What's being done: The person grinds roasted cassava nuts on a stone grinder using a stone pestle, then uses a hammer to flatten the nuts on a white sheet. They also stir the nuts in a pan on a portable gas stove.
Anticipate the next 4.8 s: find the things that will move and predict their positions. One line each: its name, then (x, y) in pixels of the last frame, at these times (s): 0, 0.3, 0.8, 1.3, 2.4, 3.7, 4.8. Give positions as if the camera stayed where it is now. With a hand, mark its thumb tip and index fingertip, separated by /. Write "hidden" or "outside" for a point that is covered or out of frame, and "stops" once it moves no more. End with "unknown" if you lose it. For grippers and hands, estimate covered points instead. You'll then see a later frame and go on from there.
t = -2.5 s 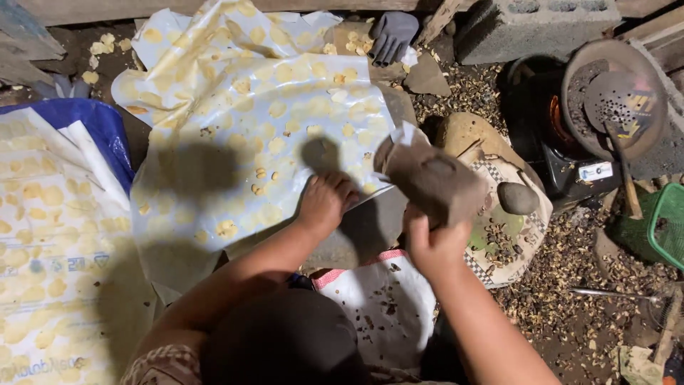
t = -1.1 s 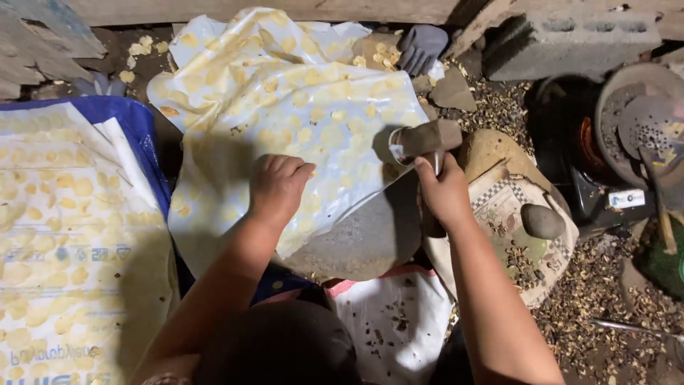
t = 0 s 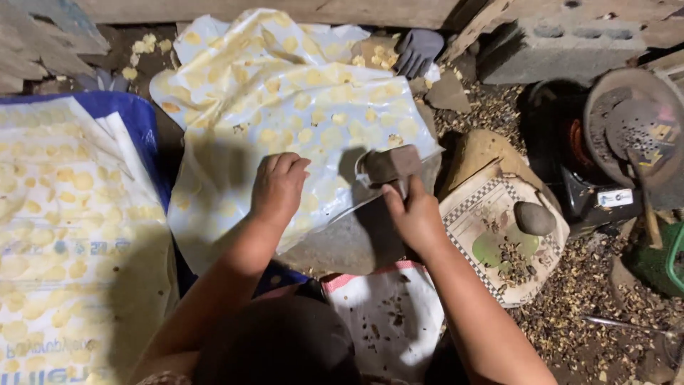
block-headed hammer: (391, 168) (380, 186) (353, 199) (363, 196) (358, 198) (337, 214) (335, 214)
left hand: (311, 176)/(310, 164) (322, 191)/(327, 185) (322, 191)/(325, 176) (288, 179)/(281, 172) (307, 205)/(311, 197) (285, 193)/(283, 184) (292, 190)/(293, 175)
right hand: (382, 194)/(401, 192) (375, 208)/(394, 204) (355, 217)/(372, 225) (358, 217)/(380, 215) (352, 218)/(373, 212) (335, 241)/(358, 229) (339, 245)/(360, 242)

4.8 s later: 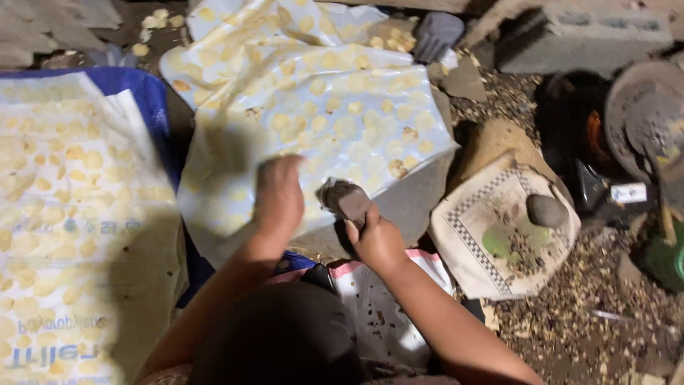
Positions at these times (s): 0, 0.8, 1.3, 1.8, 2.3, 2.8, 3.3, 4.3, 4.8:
block-headed hammer: (348, 202) (395, 211) (396, 212) (407, 196) (507, 97) (410, 110) (425, 118) (437, 185) (437, 185)
plastic sheet covered with yellow chips: (315, 134) (315, 134) (315, 134) (315, 134) (315, 134) (315, 134) (315, 134) (277, 196) (234, 177)
left hand: (307, 175)/(309, 160) (273, 202)/(271, 184) (306, 165)/(304, 162) (319, 176)/(319, 172) (376, 131)/(378, 127) (332, 171)/(332, 162) (328, 281)/(335, 293) (256, 256)/(239, 245) (78, 231)/(70, 218)
right hand: (351, 234)/(372, 231) (389, 234)/(408, 226) (387, 234)/(410, 225) (399, 215)/(417, 219) (469, 129)/(472, 137) (402, 129)/(417, 133) (408, 138)/(424, 137) (375, 224)/(402, 194) (349, 193)/(357, 191)

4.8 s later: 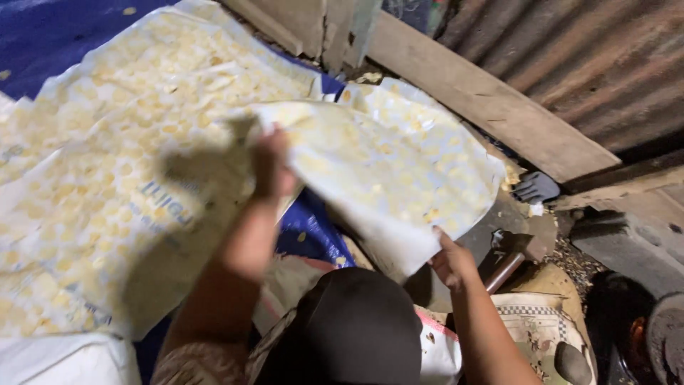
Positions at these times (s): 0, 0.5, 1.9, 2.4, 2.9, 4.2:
plastic sheet covered with yellow chips: (379, 171) (305, 192) (176, 183) (154, 193) stops
plain white plastic sheet: (64, 361) (64, 361) (64, 361) outside outside (401, 191)
left hand: (281, 140)/(279, 132) (157, 212)/(170, 210) (104, 305)/(99, 302) outside outside (308, 233)/(296, 199)
right hand: (437, 231)/(437, 238) (445, 204)/(438, 214) (474, 251)/(462, 241) unknown

